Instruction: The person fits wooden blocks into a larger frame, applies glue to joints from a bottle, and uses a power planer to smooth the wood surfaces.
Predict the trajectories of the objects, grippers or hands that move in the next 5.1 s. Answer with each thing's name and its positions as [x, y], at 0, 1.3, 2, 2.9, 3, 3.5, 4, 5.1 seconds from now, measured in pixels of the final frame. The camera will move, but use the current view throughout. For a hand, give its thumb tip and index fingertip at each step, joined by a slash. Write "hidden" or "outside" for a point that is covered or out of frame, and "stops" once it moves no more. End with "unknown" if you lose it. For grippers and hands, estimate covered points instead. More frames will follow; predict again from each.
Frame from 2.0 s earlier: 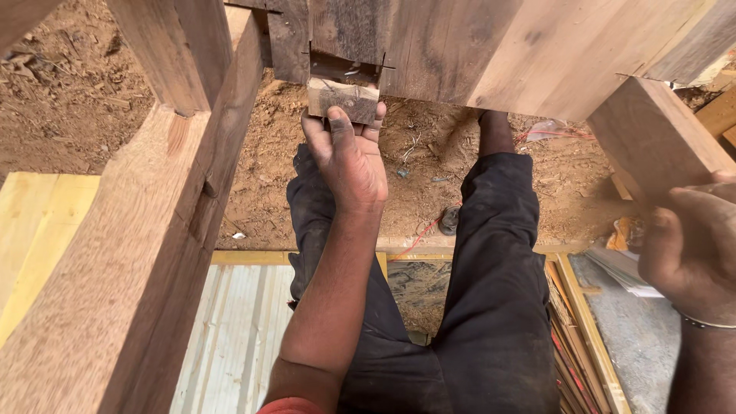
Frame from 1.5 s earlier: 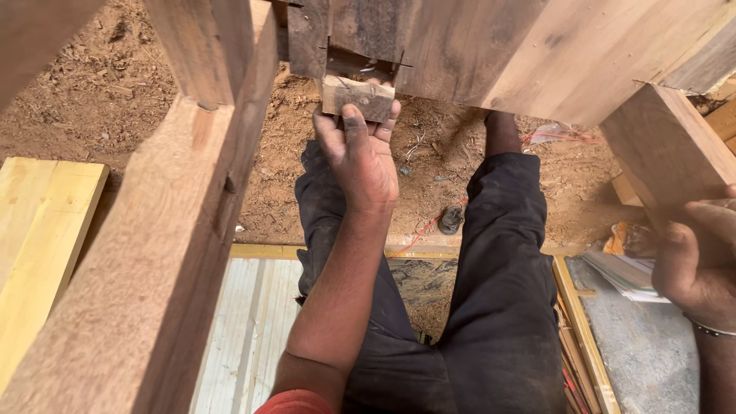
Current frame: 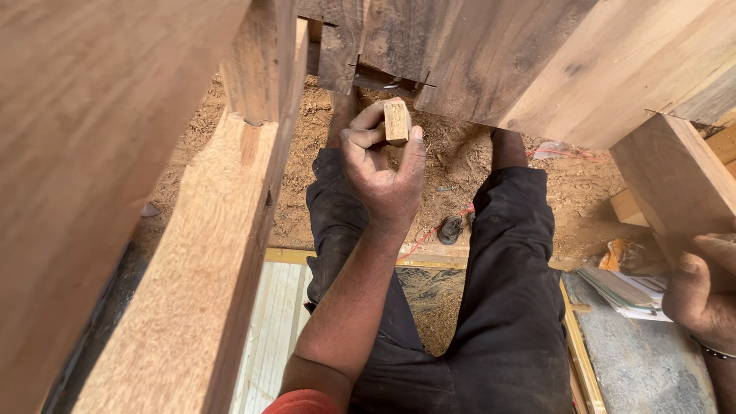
small wooden block: [397, 121] [525, 183] [517, 180] [506, 174] [506, 174] [504, 190] [497, 202] [489, 191]
left hand: [417, 130]/[385, 131] [514, 173]/[527, 179] [499, 177]/[527, 174] [501, 180]/[517, 163] [500, 183]/[514, 162] [501, 198]/[514, 178] [493, 211]/[511, 191] [490, 193]/[497, 194]
right hand: [690, 269]/[701, 255] [551, 175]/[542, 159] [542, 164]/[531, 169] [540, 167]/[531, 169] [543, 171]/[537, 167] [531, 183]/[536, 187] [553, 197]/[555, 192] [515, 212]/[530, 212]

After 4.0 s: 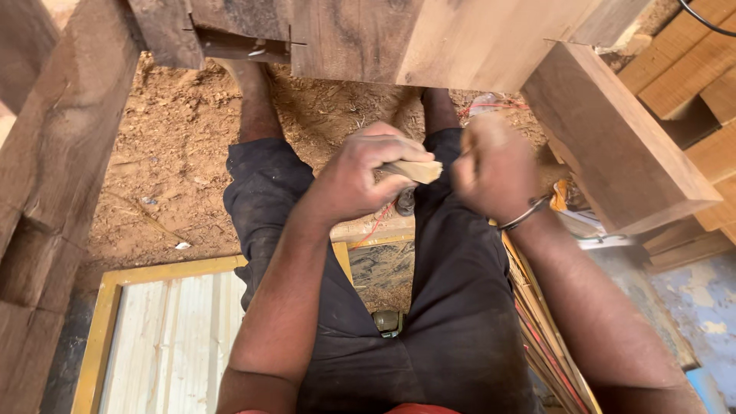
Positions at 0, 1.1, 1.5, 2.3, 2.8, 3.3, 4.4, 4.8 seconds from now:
small wooden block: [414, 171] [402, 161] [278, 101] [254, 72] [253, 75] [254, 78] [256, 80] [248, 74]
left hand: [412, 181]/[426, 156] [401, 163]/[413, 162] [275, 118]/[254, 91] [245, 88]/[232, 70] [245, 89]/[235, 70] [247, 83]/[235, 69] [252, 80]/[238, 66] [241, 79]/[238, 68]
right hand: [472, 155]/[473, 150] [434, 179]/[447, 176] outside outside outside outside outside outside

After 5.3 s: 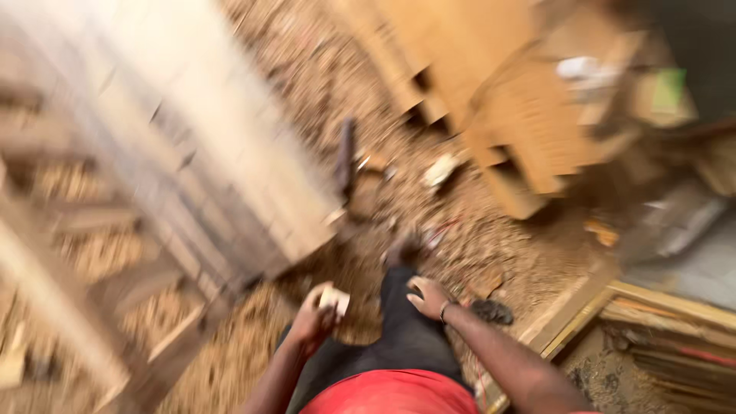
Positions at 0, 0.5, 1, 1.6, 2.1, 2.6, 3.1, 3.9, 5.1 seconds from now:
small wooden block: [333, 302] [442, 219] [541, 122] outside outside outside outside outside outside
left hand: [333, 306]/[331, 283] [440, 217]/[443, 214] [539, 130]/[539, 123] outside outside outside outside outside outside
right hand: [408, 296]/[410, 285] [514, 273]/[519, 278] [569, 204]/[557, 205] [608, 2]/outside outside outside [595, 5]/outside outside outside

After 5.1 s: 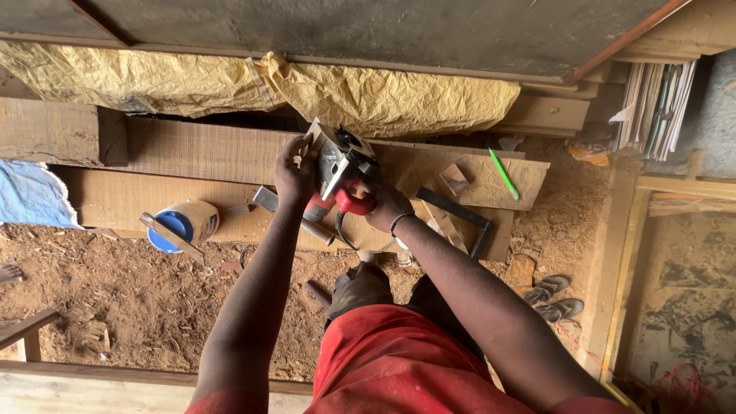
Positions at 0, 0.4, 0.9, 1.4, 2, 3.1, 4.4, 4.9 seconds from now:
small wooden block: [311, 138] [315, 135] [309, 180] [329, 263] outside [276, 172] [287, 156] [293, 151]
red power saw with metal base plate: [343, 169] [345, 165] [332, 167] [337, 187] [344, 202] [339, 161] [350, 163] [354, 164]
left hand: [313, 151]/[309, 137] [321, 157]/[318, 140] [301, 195]/[307, 181] [318, 283]/[324, 253] outside [282, 179]/[270, 173] [295, 167]/[286, 166] [300, 165]/[293, 163]
right hand: [364, 206]/[358, 191] [364, 206]/[353, 191] [354, 211]/[354, 187] [367, 231]/[364, 194] [367, 236]/[363, 206] [376, 174]/[371, 188] [361, 177]/[361, 183] [364, 174]/[363, 184]

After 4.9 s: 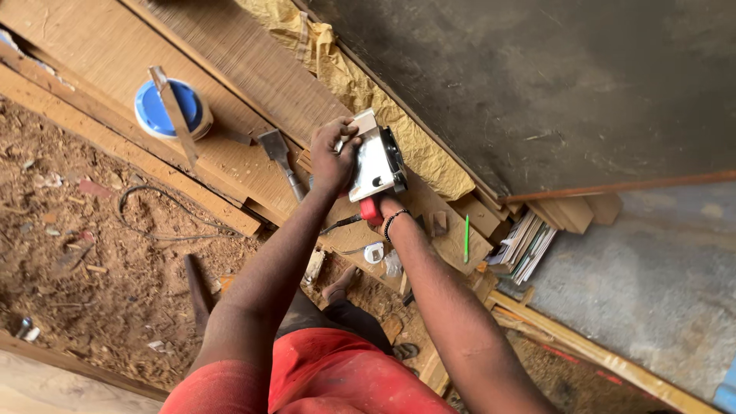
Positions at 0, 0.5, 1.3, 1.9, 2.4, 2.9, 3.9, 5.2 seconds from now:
small wooden block: [361, 124] [361, 125] [362, 128] [359, 159] [353, 172] [341, 200] outside outside
red power saw with metal base plate: [373, 168] [371, 167] [369, 166] [366, 159] [370, 155] [369, 161] [374, 181] [346, 214]
left hand: [357, 140]/[353, 134] [358, 142]/[354, 130] [359, 148]/[355, 138] [353, 170]/[353, 162] [348, 186]/[341, 174] [339, 219]/[331, 207] outside outside
right hand: [370, 181]/[363, 189] [367, 174]/[355, 178] [367, 174]/[357, 192] [369, 174]/[363, 182] [380, 179]/[372, 183] [389, 173]/[383, 181] [376, 194]/[391, 187] outside

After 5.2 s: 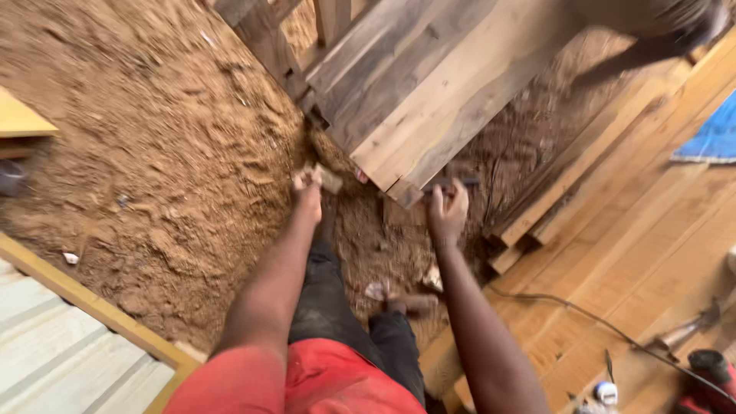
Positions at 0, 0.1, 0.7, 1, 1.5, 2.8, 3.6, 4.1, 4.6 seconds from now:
small wooden block: [328, 179] [322, 160] [323, 120] [323, 125] [324, 127] [321, 132] stops
left hand: [320, 177]/[315, 172] [315, 161]/[309, 160] [315, 122]/[310, 121] [315, 125]/[310, 121] [317, 126]/[313, 122] [295, 112]/[297, 120] [290, 118]/[300, 127] [302, 106]/[295, 115] [298, 116]/[292, 124]
right hand: [437, 192]/[452, 185] [424, 171]/[441, 165] [397, 169]/[408, 168] [398, 169]/[407, 168] [397, 168]/[405, 165] [398, 167]/[407, 167] [399, 165]/[407, 165] stops

